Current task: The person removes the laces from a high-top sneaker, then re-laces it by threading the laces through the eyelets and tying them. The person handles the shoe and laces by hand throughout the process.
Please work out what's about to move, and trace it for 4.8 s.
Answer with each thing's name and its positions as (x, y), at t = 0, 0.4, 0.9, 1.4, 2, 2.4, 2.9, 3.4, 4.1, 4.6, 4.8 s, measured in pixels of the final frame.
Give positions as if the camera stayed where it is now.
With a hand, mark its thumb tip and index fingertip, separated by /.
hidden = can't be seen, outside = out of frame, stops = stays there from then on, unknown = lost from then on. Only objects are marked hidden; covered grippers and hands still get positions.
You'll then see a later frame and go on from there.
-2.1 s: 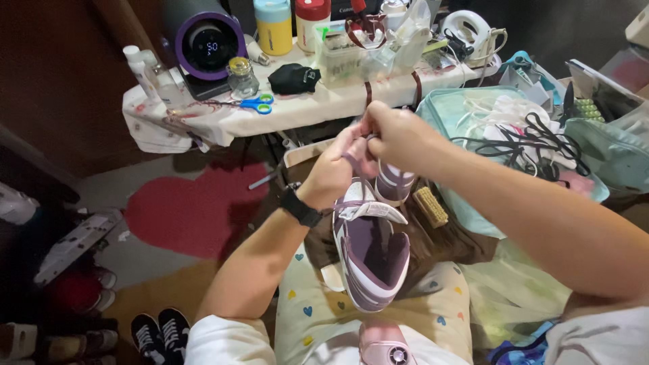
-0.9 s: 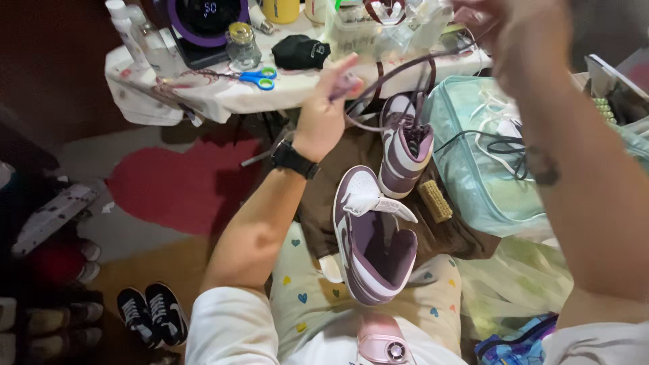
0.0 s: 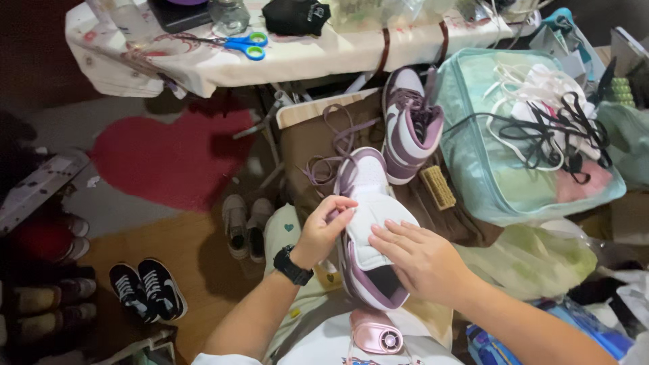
purple and white high-top sneaker: (373, 231) (375, 240) (372, 245) (373, 238) (371, 241) (381, 245) (397, 239) (398, 250) (397, 246) (381, 260) (379, 263)
purple shoelace: (333, 150) (339, 162) (340, 169) (341, 164) (340, 163) (346, 167) (342, 158) (331, 172) (351, 162) (362, 180) (366, 182)
left hand: (349, 215)/(354, 207) (365, 232)/(363, 220) (369, 243)/(361, 235) (376, 252)/(364, 234) (361, 253)/(358, 219) (368, 256)/(369, 219) (370, 260)/(377, 221) (342, 233)/(351, 221) (414, 199)/(421, 190) (416, 224)/(417, 218) (418, 228)/(420, 221)
right hand: (395, 262)/(374, 238) (398, 275)/(379, 254) (394, 281)/(378, 265) (396, 308)/(380, 288) (390, 310)/(376, 292) (401, 227)/(407, 210) (419, 224)/(423, 208) (390, 242)/(385, 213) (420, 210)/(423, 197) (414, 213)/(416, 210) (411, 213)/(414, 212)

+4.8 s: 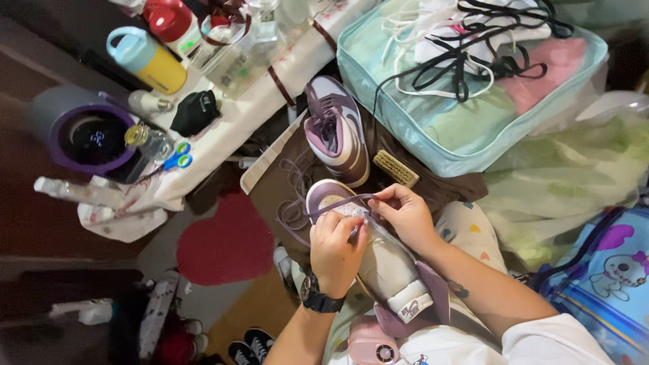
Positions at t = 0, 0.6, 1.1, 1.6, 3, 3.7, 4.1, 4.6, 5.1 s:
purple and white high-top sneaker: (377, 258) (375, 258) (376, 256) (366, 238) (359, 259) (351, 257) (357, 257) (360, 251) (356, 256)
purple shoelace: (306, 208) (305, 207) (301, 207) (288, 190) (285, 208) (293, 206) (284, 207) (293, 206) (289, 202)
left hand: (365, 228)/(359, 222) (363, 227)/(359, 221) (364, 226)/(358, 220) (359, 214)/(354, 209) (349, 224)/(345, 217) (345, 253)/(341, 251) (351, 232)/(345, 223) (340, 268)/(336, 267) (353, 233)/(341, 226)
right hand: (373, 203)/(377, 201) (371, 208)/(376, 208) (368, 212)/(371, 212) (376, 205)/(373, 191) (351, 211)/(351, 204) (361, 201)/(360, 194) (355, 212)/(356, 203) stops

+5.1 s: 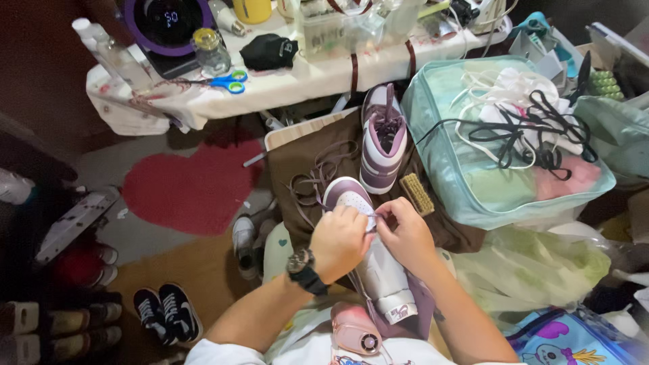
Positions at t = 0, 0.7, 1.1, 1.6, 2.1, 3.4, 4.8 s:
purple and white high-top sneaker: (375, 257) (383, 250) (386, 251) stops
purple shoelace: (324, 182) (334, 189) (333, 195) (328, 192) (367, 201) (368, 238) (401, 209)
left hand: (373, 236)/(365, 226) (353, 293)/(352, 285) (343, 246)/(341, 235) (382, 225)/(380, 216) (319, 214)/(326, 226) (345, 241)/(344, 252) (285, 215)/(288, 211)
right hand: (379, 220)/(380, 211) (395, 215)/(397, 209) (393, 219)/(393, 211) (382, 210)/(380, 197) (444, 191)/(453, 148) (410, 212)/(401, 214) (613, 171)/(610, 171)

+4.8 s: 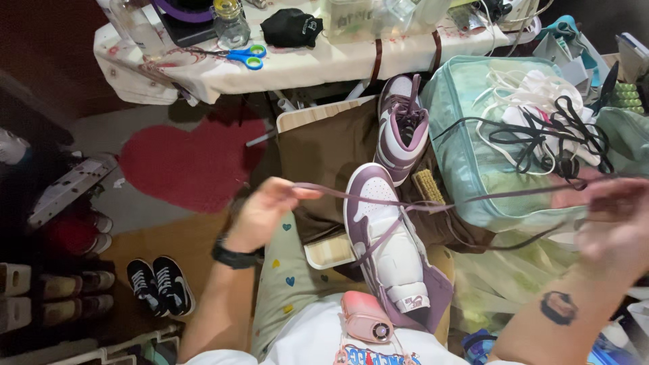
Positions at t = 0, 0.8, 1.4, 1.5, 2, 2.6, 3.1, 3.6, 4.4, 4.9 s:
purple shoelace: (411, 205) (371, 208) (370, 207) (371, 206) (375, 207) (397, 217) (401, 220) (390, 215) (383, 219) (376, 223)
left hand: (292, 200)/(296, 195) (344, 222)/(350, 220) (355, 225)/(359, 223) (358, 225)/(361, 223) (370, 234)/(369, 215) (369, 231)/(368, 215) (373, 221)/(369, 213) (372, 213)/(368, 210) (371, 218)/(370, 212) (369, 227)/(367, 215)
right hand: (627, 186)/(624, 186) (375, 231)/(376, 224) (372, 230)/(371, 221) (372, 230)/(371, 223) (378, 228)/(380, 221) (446, 220)/(451, 219) (440, 234)/(439, 223) (407, 212)/(403, 204) (384, 229)/(391, 220) (378, 228)/(389, 220)

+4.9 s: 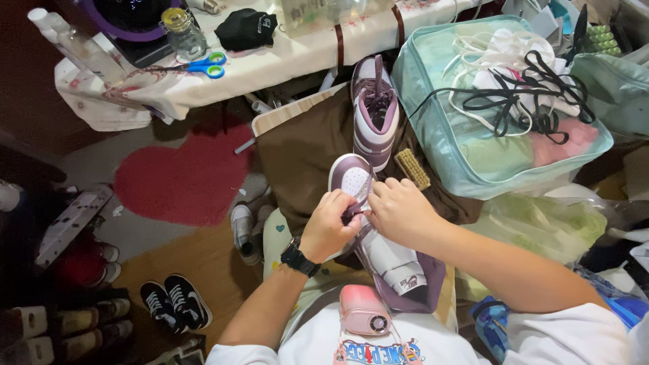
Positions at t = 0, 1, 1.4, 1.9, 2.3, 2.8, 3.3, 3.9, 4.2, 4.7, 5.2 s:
purple shoelace: (365, 213) (363, 207) (369, 210) (387, 203) (381, 199) (378, 206) (364, 207) (369, 210) (381, 209) (399, 208) (392, 212)
left hand: (359, 218)/(354, 206) (357, 215)/(354, 207) (358, 220)/(354, 210) (360, 221)/(358, 212) (361, 214)/(356, 209) (358, 216)/(356, 209) (359, 221)/(356, 207) (364, 222)/(363, 208) (361, 224)/(361, 211) (359, 223)/(360, 210) (370, 221)/(365, 214)
right hand: (368, 217)/(379, 207) (363, 214)/(372, 206) (379, 214)/(395, 212) (406, 183)/(403, 173) (398, 189)/(396, 185) (392, 227)/(394, 214) (366, 216)/(377, 210) (378, 214)/(392, 211) (395, 212)/(407, 209) (464, 199)/(474, 196) (419, 202)/(412, 184)

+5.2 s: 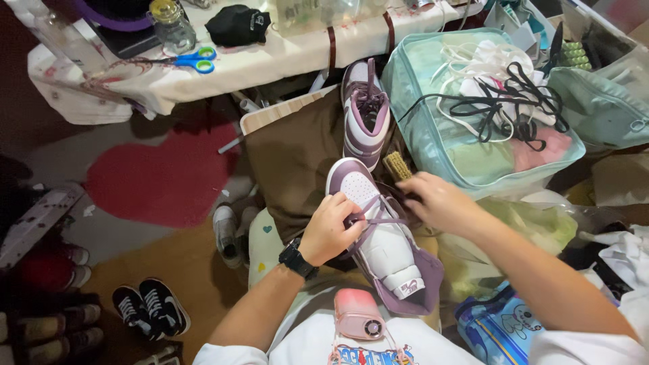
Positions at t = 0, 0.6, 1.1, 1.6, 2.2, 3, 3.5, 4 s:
purple shoelace: (383, 215) (380, 200) (371, 207) (377, 214) (368, 210) (390, 214) (397, 216) (374, 217)
left hand: (362, 224)/(357, 217) (352, 204)/(347, 204) (361, 220)/(359, 208) (361, 220)/(360, 210) (360, 230)/(359, 210) (357, 226)/(359, 213) (361, 226)/(361, 213) (357, 223)/(359, 213)
right hand: (409, 206)/(403, 187) (418, 144)/(413, 135) (369, 237)/(369, 226) (363, 302)/(353, 290) (369, 227)/(380, 217) (428, 213)/(440, 212) (459, 214)/(468, 204) (389, 210)/(394, 202)

